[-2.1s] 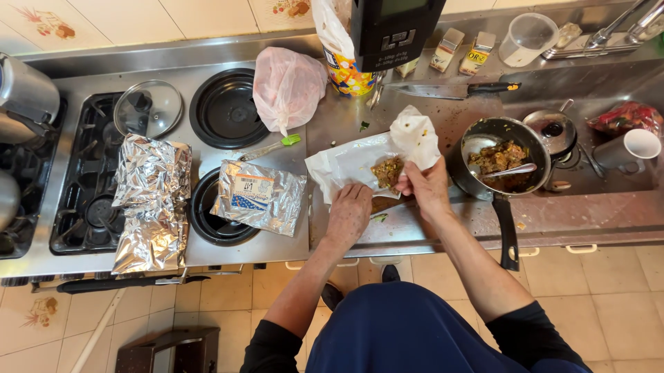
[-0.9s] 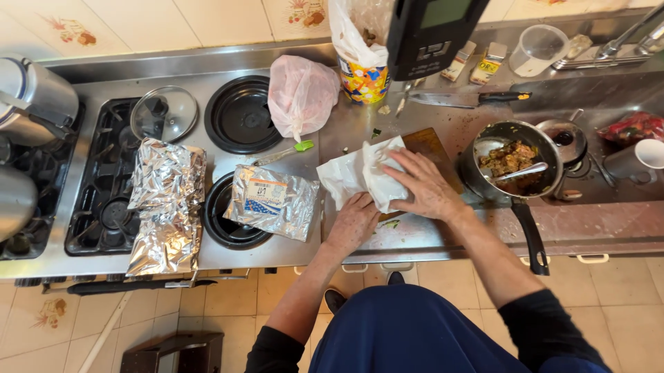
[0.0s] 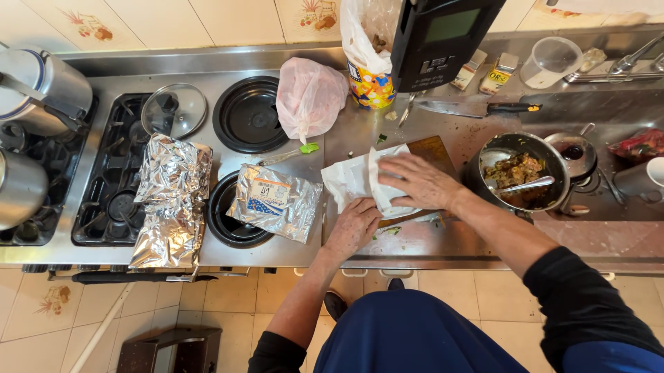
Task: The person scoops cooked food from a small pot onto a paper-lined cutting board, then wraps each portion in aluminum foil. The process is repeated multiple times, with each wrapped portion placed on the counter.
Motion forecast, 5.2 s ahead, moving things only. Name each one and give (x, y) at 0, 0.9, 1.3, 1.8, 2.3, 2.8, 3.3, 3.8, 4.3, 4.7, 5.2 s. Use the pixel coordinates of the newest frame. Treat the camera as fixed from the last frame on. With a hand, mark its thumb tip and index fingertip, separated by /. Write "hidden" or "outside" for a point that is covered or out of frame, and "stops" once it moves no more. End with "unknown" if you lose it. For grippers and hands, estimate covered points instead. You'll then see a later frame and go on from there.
white paper sheet: (365, 180) (373, 177) (371, 176) (384, 173) (397, 170) (423, 168) (423, 168) (416, 171) (413, 170) (416, 169) (419, 165)
metal spoon: (522, 186) (522, 186) (522, 186) (514, 182) (503, 187) (524, 175) (532, 170) (529, 171) (524, 182) (533, 176) (464, 163)
left hand: (381, 219)/(380, 219) (383, 216)/(385, 216) (383, 215)/(385, 214) (379, 205)/(388, 185) (392, 183)/(397, 183) (469, 168)/(483, 157) (485, 197)/(496, 176) (480, 196)/(489, 175) (478, 196)/(486, 175) (472, 185)/(484, 168) (401, 189)/(406, 167)
right hand: (391, 205)/(371, 176) (392, 189)/(390, 182) (395, 188)/(389, 179) (481, 158)/(482, 152) (540, 172)/(539, 173) (545, 168)/(550, 162) (557, 150)/(555, 146) (567, 162)/(554, 158) (551, 175)/(538, 172) (589, 169)/(575, 167) (487, 162)/(482, 155)

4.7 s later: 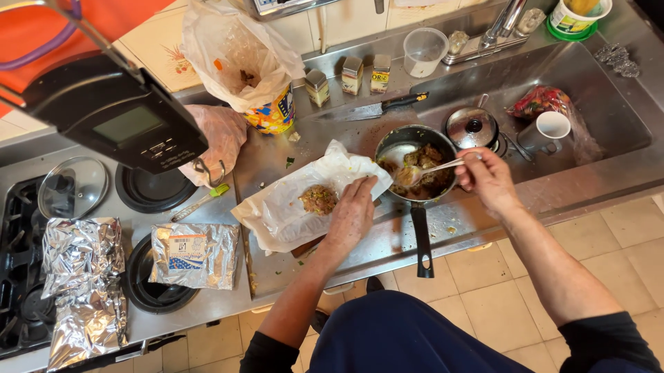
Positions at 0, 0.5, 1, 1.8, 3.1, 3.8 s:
white paper sheet: (301, 201) (306, 195) (288, 204) (288, 204) (274, 221) (274, 218)
metal spoon: (431, 170) (355, 179) (336, 188) (447, 185) (428, 177) (428, 177)
left hand: (370, 197)/(376, 177) (310, 216)/(305, 195) (337, 218)/(335, 195) (334, 215)/(326, 196) (297, 250)/(294, 241) (295, 244)/(295, 238)
right hand: (468, 155)/(458, 155) (370, 174)/(364, 169) (327, 183)/(328, 180) (471, 178)/(479, 167) (299, 225)/(296, 208) (299, 217)/(291, 206)

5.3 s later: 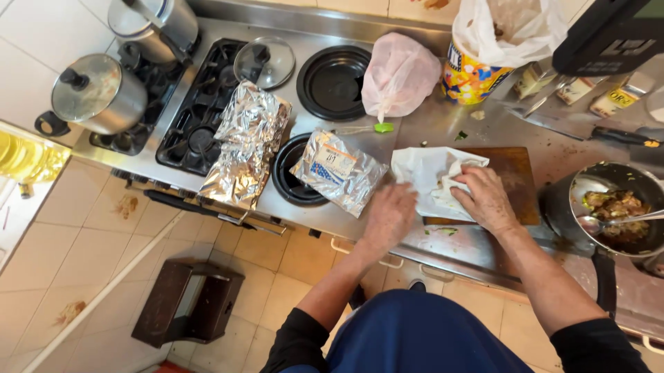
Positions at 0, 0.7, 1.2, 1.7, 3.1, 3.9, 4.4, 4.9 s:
white paper sheet: (438, 180) (455, 163) stops
aluminum foil wrapper: hidden (345, 170) (341, 172) (346, 172) (405, 167) (433, 194) (446, 199) (461, 180)
left hand: (417, 203)/(420, 197) (374, 207)/(359, 191) (352, 188)/(351, 186) (370, 204)/(362, 189) (389, 173)/(390, 170) (413, 159)/(412, 160) (433, 165)/(428, 165) (424, 161)/(420, 148)
right hand: (451, 192)/(456, 180) (381, 190)/(371, 177) (367, 193)/(370, 177) (374, 191)/(378, 189) (432, 165)/(437, 165) (470, 175)/(468, 183) (480, 176)/(481, 175) (513, 174)/(505, 185)

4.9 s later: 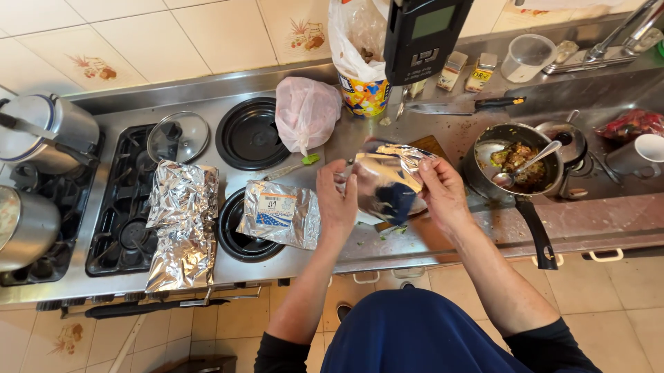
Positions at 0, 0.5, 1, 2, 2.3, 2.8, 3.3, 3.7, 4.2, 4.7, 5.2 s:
aluminum foil wrapper: (386, 181) (391, 173) (392, 176) (396, 178) (398, 176) (402, 176) (395, 181) (386, 194) (393, 194) (393, 188) (374, 187)
left hand: (350, 175)/(343, 165) (391, 186)/(387, 169) (396, 186)/(392, 168) (394, 188)/(393, 172) (397, 187)/(395, 174) (399, 187)/(400, 174) (388, 184)/(390, 180) (369, 183)/(375, 179) (381, 186)/(383, 181) (401, 207)/(403, 201) (371, 194)/(369, 191)
right hand: (425, 162)/(423, 173) (406, 173)/(397, 164) (400, 175)/(397, 167) (402, 176)/(400, 173) (404, 174)/(403, 176) (408, 173)/(404, 178) (397, 181)/(397, 185) (405, 185)/(404, 186) (391, 208)/(386, 205) (399, 199)/(392, 200) (369, 219)/(366, 194)

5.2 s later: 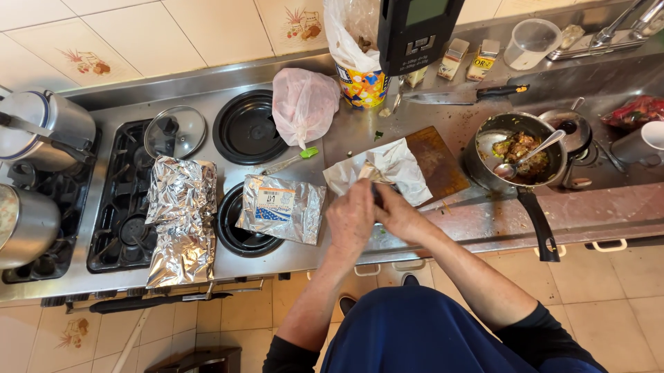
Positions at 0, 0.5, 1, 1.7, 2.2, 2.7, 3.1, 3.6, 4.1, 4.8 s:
white paper sheet: (386, 170) (386, 170) (375, 180) (379, 174) (427, 164) (446, 146) stops
portion of cooked food: hidden hidden hidden hidden (407, 176) (399, 177) (405, 178) (429, 151) (418, 168) (400, 174)
aluminum foil wrapper: (373, 181) (324, 186) (342, 192) (356, 194) (362, 190) (366, 189) (367, 188) (387, 187) (398, 190) (394, 182)
left hand: (371, 189)/(368, 185) (305, 179)/(307, 177) (326, 183)/(326, 182) (348, 196)/(341, 179) (353, 188)/(348, 177) (360, 183)/(356, 175) (358, 181)/(355, 174) (369, 165)/(366, 164) (392, 160)/(391, 159) (379, 154)/(381, 155)
right hand: (369, 214)/(365, 188) (372, 189)/(367, 174) (383, 157)/(384, 151) (392, 172)/(385, 168) (486, 146)/(478, 134) (432, 190)/(392, 183) (420, 187)/(395, 184) (434, 158)/(425, 129) (425, 173)/(416, 147) (400, 185)/(393, 156)

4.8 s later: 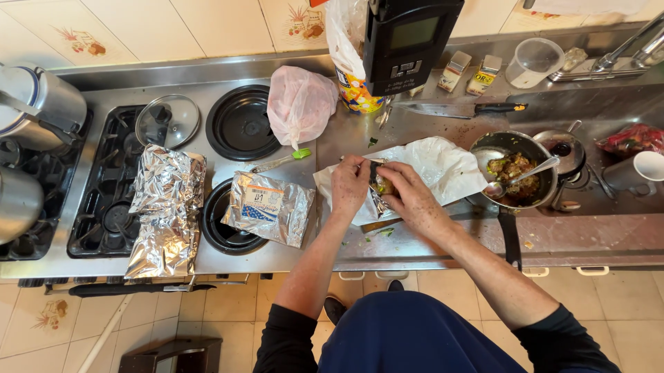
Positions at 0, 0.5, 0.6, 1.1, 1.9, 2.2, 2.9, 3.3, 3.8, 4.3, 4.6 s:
portion of cooked food: (383, 184) hidden hidden hidden (366, 191) hidden hidden hidden hidden hidden hidden
aluminum foil wrapper: (378, 192) (382, 186) (383, 187) (381, 177) (372, 178) (364, 170) (381, 184) (373, 189) (366, 186) (367, 187) (379, 182)
left hand: (366, 162)/(367, 164) (366, 165)/(369, 167) (365, 166)/(368, 167) (389, 202)/(386, 184) (353, 211)/(353, 209) (348, 209)/(354, 204) (372, 216)/(359, 197) (359, 212)/(350, 218) (359, 216)/(350, 217) (358, 215)/(347, 219) (388, 198)/(378, 171)
right hand: (382, 196)/(377, 167) (401, 203)/(401, 184) (405, 201)/(404, 188) (391, 190)/(392, 185) (392, 158)/(388, 153) (382, 151)/(377, 147) (393, 196)/(395, 182) (390, 207)/(389, 193) (374, 200)/(378, 186) (385, 196)/(379, 179) (381, 196)/(388, 179)

